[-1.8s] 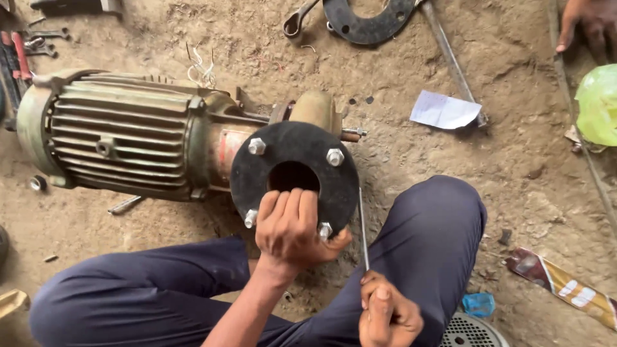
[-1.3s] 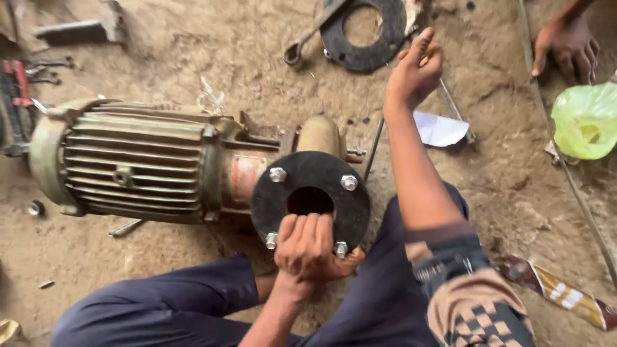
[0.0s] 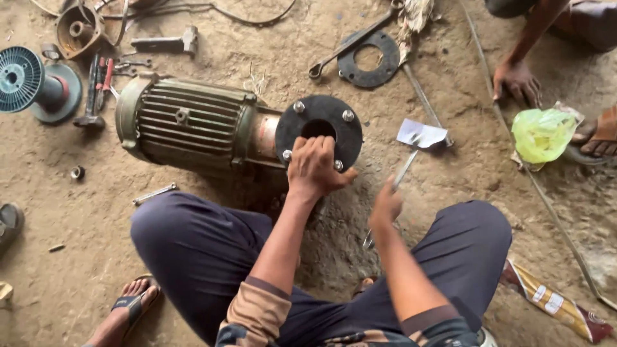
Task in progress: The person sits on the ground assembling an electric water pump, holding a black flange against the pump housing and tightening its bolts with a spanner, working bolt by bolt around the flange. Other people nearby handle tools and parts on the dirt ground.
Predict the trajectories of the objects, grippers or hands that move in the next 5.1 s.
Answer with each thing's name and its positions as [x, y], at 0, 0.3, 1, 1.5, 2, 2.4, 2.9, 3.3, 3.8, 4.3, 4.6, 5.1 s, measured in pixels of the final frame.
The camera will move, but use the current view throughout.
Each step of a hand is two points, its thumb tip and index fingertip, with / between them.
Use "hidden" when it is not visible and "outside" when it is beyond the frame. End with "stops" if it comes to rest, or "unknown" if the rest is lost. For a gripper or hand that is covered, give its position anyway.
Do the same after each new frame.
long silver double-ended ring spanner: [393, 191] [368, 220] [359, 228] [358, 233] [365, 235] [366, 236] [378, 226] [369, 221] [372, 206] [386, 140] [385, 115] [415, 119]
right hand: [393, 168]/[388, 184] [362, 211]/[362, 222] [350, 213]/[354, 223] [335, 252]/[343, 260] [347, 262]/[353, 271] [356, 252]/[367, 270] [372, 256]/[386, 262] [381, 234]/[378, 240] [396, 234]/[382, 255] [415, 127]/[413, 141] [409, 57]/[402, 73] [449, 46]/[437, 72]

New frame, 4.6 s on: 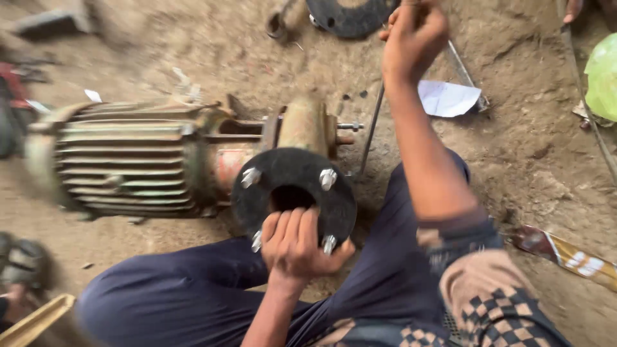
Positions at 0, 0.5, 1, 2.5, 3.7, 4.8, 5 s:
long silver double-ended ring spanner: [380, 96] [425, 91] [500, 171] [371, 216] [372, 217] [396, 213] [396, 221]
left hand: [344, 232]/[315, 211] [343, 220]/[311, 214] [348, 215]/[311, 215] [348, 212]/[313, 214] [352, 217]/[317, 213] [332, 220]/[307, 213] [341, 214]/[317, 198]
right hand: outside/[401, 16] outside/[464, 11] [531, 148]/[461, 112] [353, 190]/[358, 208] [349, 246]/[360, 253] [387, 260]/[400, 262] [392, 261]/[402, 251]

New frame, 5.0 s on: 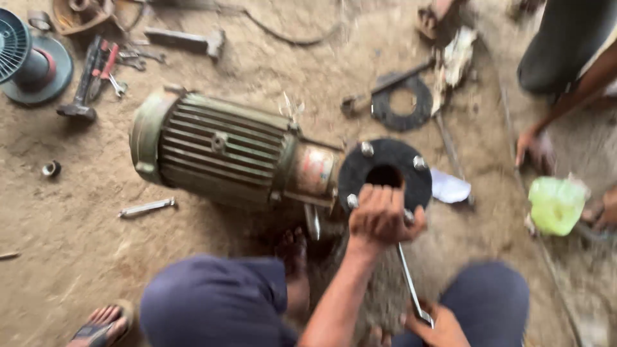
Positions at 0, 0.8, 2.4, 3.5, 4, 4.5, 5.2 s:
long silver double-ended ring spanner: [408, 276] [391, 279] [408, 152] [467, 207] [393, 251] [387, 252] [386, 251]
left hand: [418, 212]/[400, 198] [404, 219]/[390, 209] [418, 214]/[401, 202] [412, 198]/[396, 197] stops
right hand: [402, 313]/[408, 309] [406, 340]/outside [436, 86]/[432, 101] [492, 196]/[455, 184] [390, 236]/[389, 248] [376, 231]/[376, 247] [379, 230]/[380, 245]

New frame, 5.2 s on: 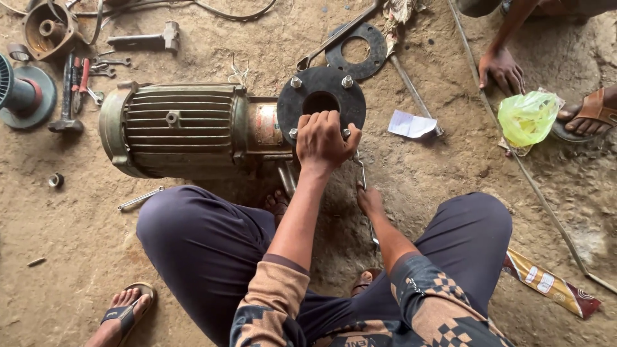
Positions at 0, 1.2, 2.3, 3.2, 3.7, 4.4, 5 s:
long silver double-ended ring spanner: [365, 196] [367, 200] [397, 245] [382, 211] [372, 212] [370, 210] [375, 198]
left hand: [349, 124]/[335, 130] [351, 124]/[339, 129] [369, 120]/[351, 131] [357, 119]/[340, 122] [348, 129]/[338, 133] [347, 127]/[336, 132] [348, 122]/[338, 131]
right hand: [354, 176]/[360, 192] [349, 226]/[356, 234] [375, 234]/[377, 239] [412, 225]/[386, 230] [376, 238]/[377, 241] [376, 228]/[370, 231] [378, 216]/[379, 230]

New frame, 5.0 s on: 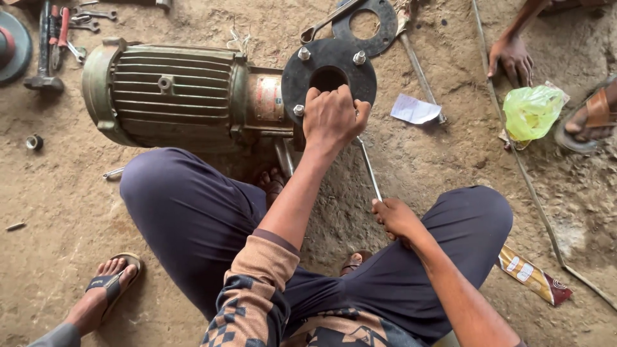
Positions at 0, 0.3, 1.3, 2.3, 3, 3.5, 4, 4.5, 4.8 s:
right hand: [375, 200]/[375, 213] [383, 205]/[382, 218] [379, 204]/[386, 218] [382, 200]/[392, 210] [373, 206]/[382, 217] [369, 206]/[379, 213] [360, 210]/[374, 222] [355, 214]/[371, 224] [354, 214]/[369, 223]

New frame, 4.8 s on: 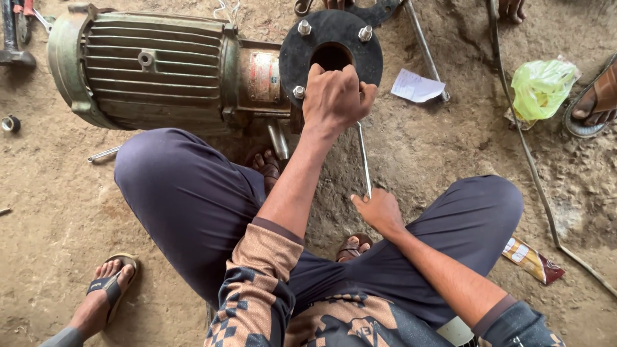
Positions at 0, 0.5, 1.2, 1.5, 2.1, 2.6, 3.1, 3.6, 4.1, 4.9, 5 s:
long silver double-ended ring spanner: [365, 168] [369, 163] [370, 165] [371, 164] [377, 162] [378, 168] [380, 168] [393, 157] [396, 152] [390, 158] [391, 157]
left hand: [362, 82]/[350, 94] [357, 79]/[345, 90] [360, 79]/[350, 92] [361, 77]/[349, 87] [363, 80]/[350, 88] [378, 138]/[370, 137] [360, 117]/[358, 111] [351, 116]/[359, 111] [351, 118]/[358, 112] [350, 120]/[354, 114] [350, 121]/[354, 116]
right hand: [353, 197]/[368, 206] [365, 190]/[380, 199] [366, 190]/[381, 197] [364, 194]/[381, 198] [372, 187]/[389, 201] [377, 189]/[386, 207] [378, 191]/[387, 206] [391, 168]/[409, 188] [390, 162]/[408, 176] [385, 167]/[398, 180] [388, 167]/[400, 179]

